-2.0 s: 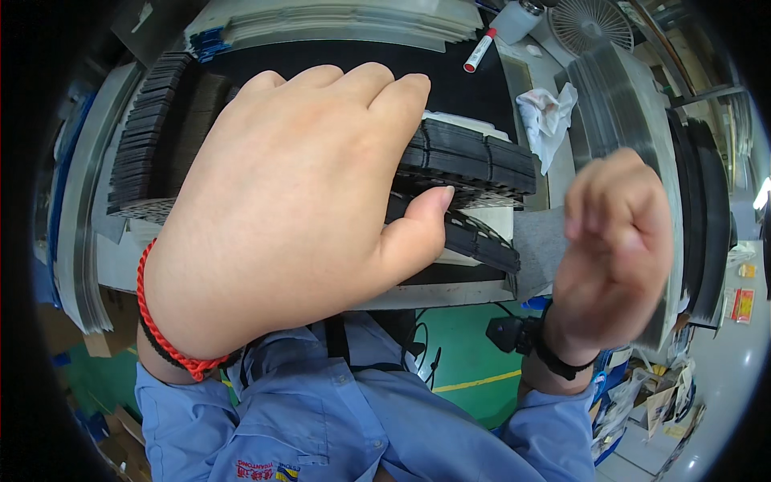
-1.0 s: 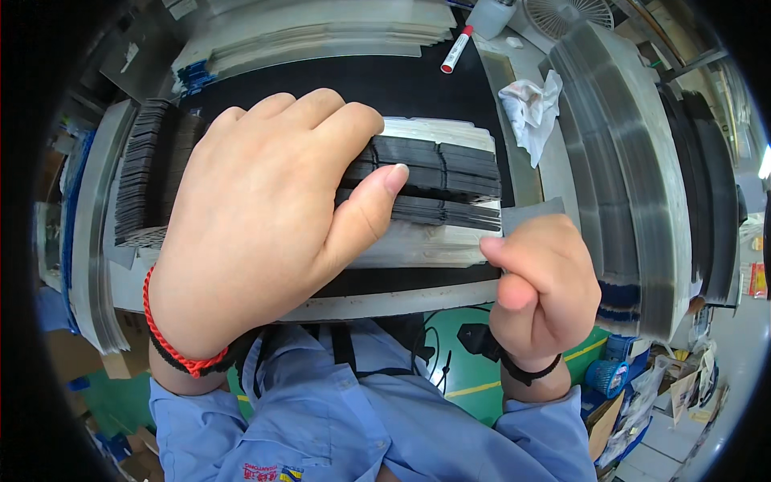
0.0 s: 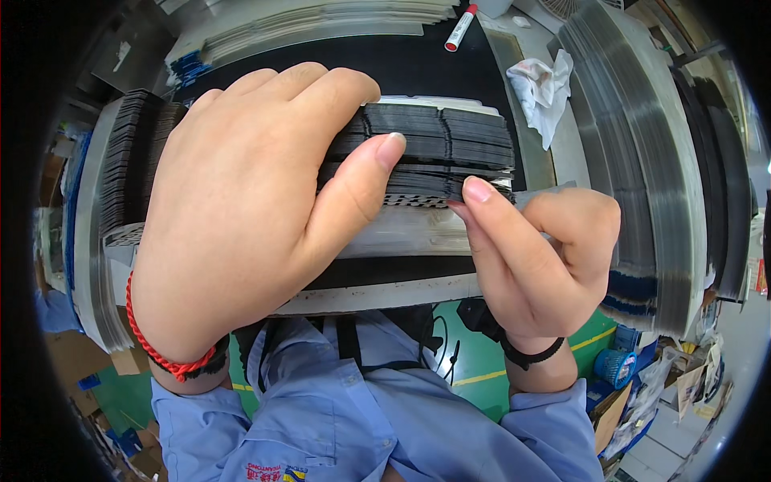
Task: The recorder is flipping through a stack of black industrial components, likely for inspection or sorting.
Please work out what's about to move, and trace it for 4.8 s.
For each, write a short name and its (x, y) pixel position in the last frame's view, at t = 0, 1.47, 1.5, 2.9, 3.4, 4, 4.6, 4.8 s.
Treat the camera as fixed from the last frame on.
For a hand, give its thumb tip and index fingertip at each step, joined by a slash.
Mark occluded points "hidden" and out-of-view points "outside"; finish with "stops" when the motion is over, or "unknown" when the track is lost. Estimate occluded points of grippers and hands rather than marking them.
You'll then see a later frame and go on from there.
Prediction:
stack of black perforated sheets: (404, 151) (409, 147) (410, 147) (409, 148) (412, 152) (394, 137) (378, 148) (375, 150)
left hand: (347, 147)/(352, 99) (358, 140)/(359, 77) unknown
right hand: (471, 254)/(462, 193) (470, 244)/(461, 189) (469, 244)/(461, 190) (464, 234)/(461, 192) (460, 228)/(464, 204) (474, 219)/(471, 177) (486, 194)/(477, 159) (486, 205)/(466, 167)

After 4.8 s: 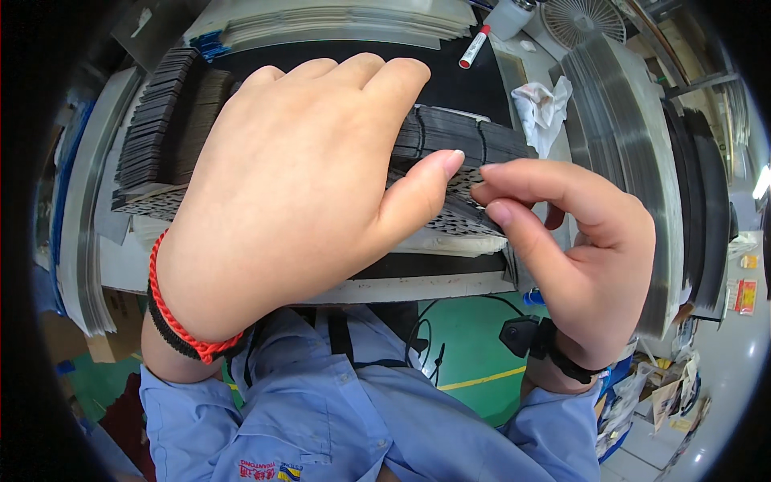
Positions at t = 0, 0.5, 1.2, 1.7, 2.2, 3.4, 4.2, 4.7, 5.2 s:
left hand: (403, 158)/(401, 78) (398, 162)/(400, 81) (399, 168)/(398, 84) (399, 169)/(398, 83) (394, 170)/(393, 87) (403, 171)/(402, 82) (398, 170)/(400, 83) stops
right hand: (504, 206)/(492, 173) (494, 226)/(485, 189) (496, 202)/(486, 169) (502, 200)/(486, 167) (498, 209)/(476, 165) (557, 204)/(586, 159) (534, 223)/(520, 198) (506, 212)/(504, 182) (505, 205)/(489, 176)

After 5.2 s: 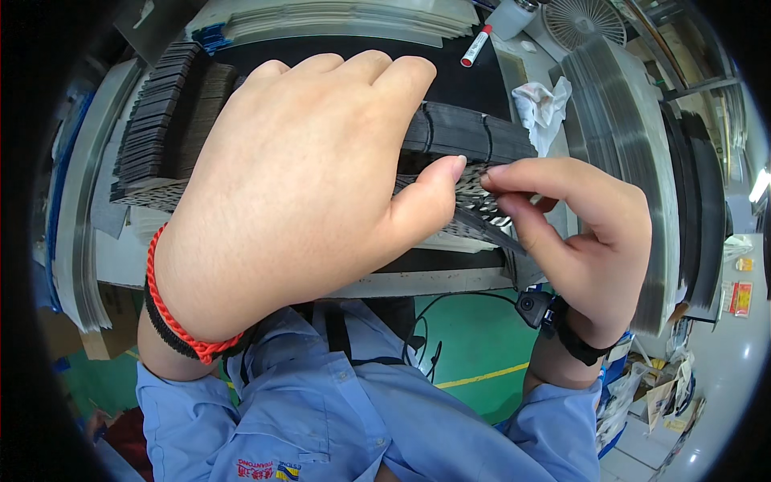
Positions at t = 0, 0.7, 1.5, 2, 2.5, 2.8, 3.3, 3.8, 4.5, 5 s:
right hand: (509, 200)/(496, 171) (505, 202)/(479, 170) (580, 220)/(611, 167) (517, 326)/(511, 307) (519, 246)/(521, 220) (517, 239)/(515, 212) (510, 224)/(505, 198) (510, 225)/(506, 196) (509, 215)/(509, 196) (583, 205)/(579, 209)

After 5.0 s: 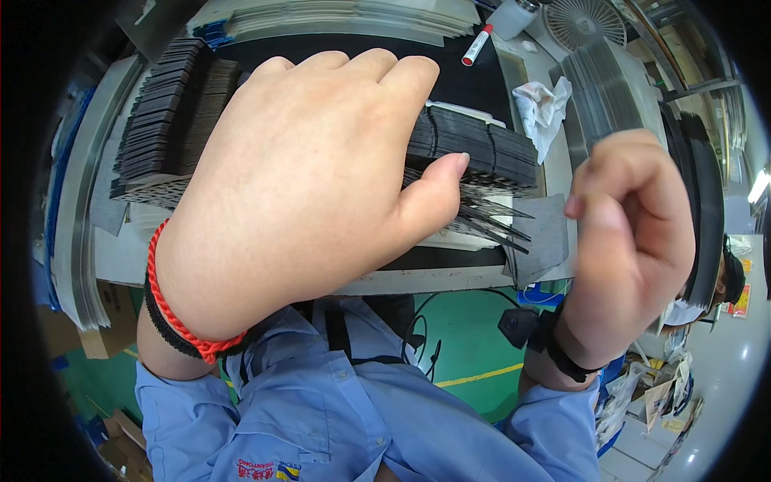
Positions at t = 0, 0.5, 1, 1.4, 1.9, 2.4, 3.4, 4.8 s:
left hand: (409, 159)/(414, 76) (403, 157)/(412, 76) (413, 154)/(415, 70) (416, 151)/(416, 68) (424, 149)/(426, 64) (417, 151)/(417, 70) (416, 159)/(428, 68) (408, 153)/(430, 60)
right hand: (588, 204)/(583, 208) (527, 262)/(528, 243) (518, 212)/(521, 200) (517, 205)/(520, 203) (524, 202)/(533, 191) (517, 241)/(505, 212) (511, 213)/(485, 218) (516, 201)/(501, 171)

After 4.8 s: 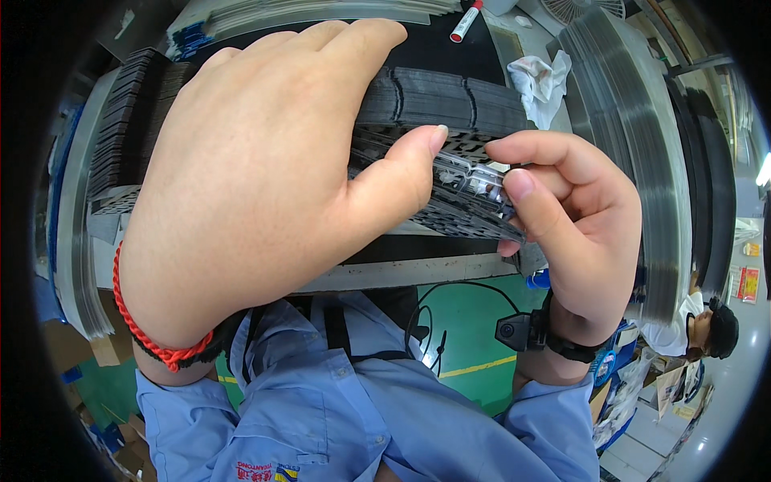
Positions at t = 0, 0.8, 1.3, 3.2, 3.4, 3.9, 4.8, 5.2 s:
stack of black perforated sheets: (395, 120) (394, 121) (391, 126) (394, 134) stops
left hand: (379, 132)/(396, 30) (383, 130)/(397, 29) (381, 135)/(397, 31) (393, 169)/(405, 32) (389, 169)/(412, 30) (390, 175)/(416, 33) unknown
right hand: (507, 179)/(489, 146) (513, 235)/(490, 207) (502, 220)/(481, 216) (493, 215)/(508, 171) (508, 216)/(510, 163) (512, 224)/(509, 198) (501, 194)/(496, 174) (670, 265)/(648, 260)

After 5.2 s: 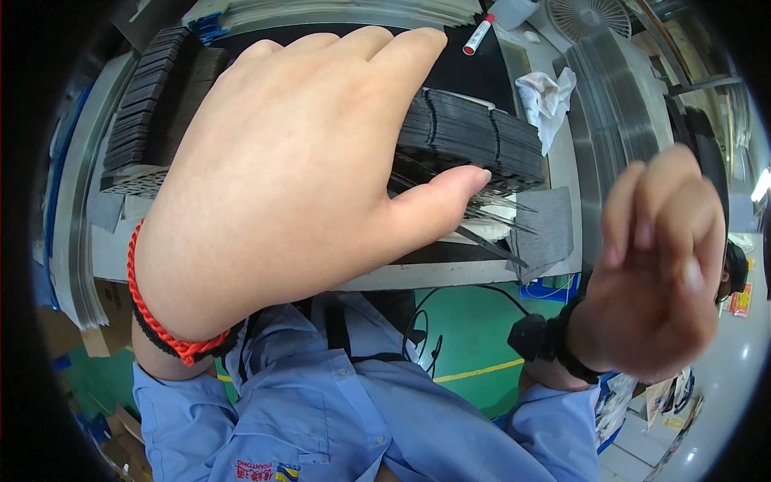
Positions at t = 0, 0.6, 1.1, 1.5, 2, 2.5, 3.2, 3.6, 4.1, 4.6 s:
left hand: (422, 171)/(441, 42) (425, 154)/(430, 43) (423, 151)/(430, 45) (419, 156)/(429, 46) (418, 152)/(433, 41) (407, 153)/(424, 43) (414, 151)/(428, 44) (418, 146)/(423, 41) unknown
right hand: (663, 271)/(643, 266) (494, 381)/(499, 361) (524, 222)/(520, 199) (521, 221)/(505, 204) (505, 220)/(503, 205) (502, 226)/(496, 175) (515, 271)/(527, 233) (517, 241)/(532, 223) (504, 260)/(517, 232) (503, 259)/(504, 241)

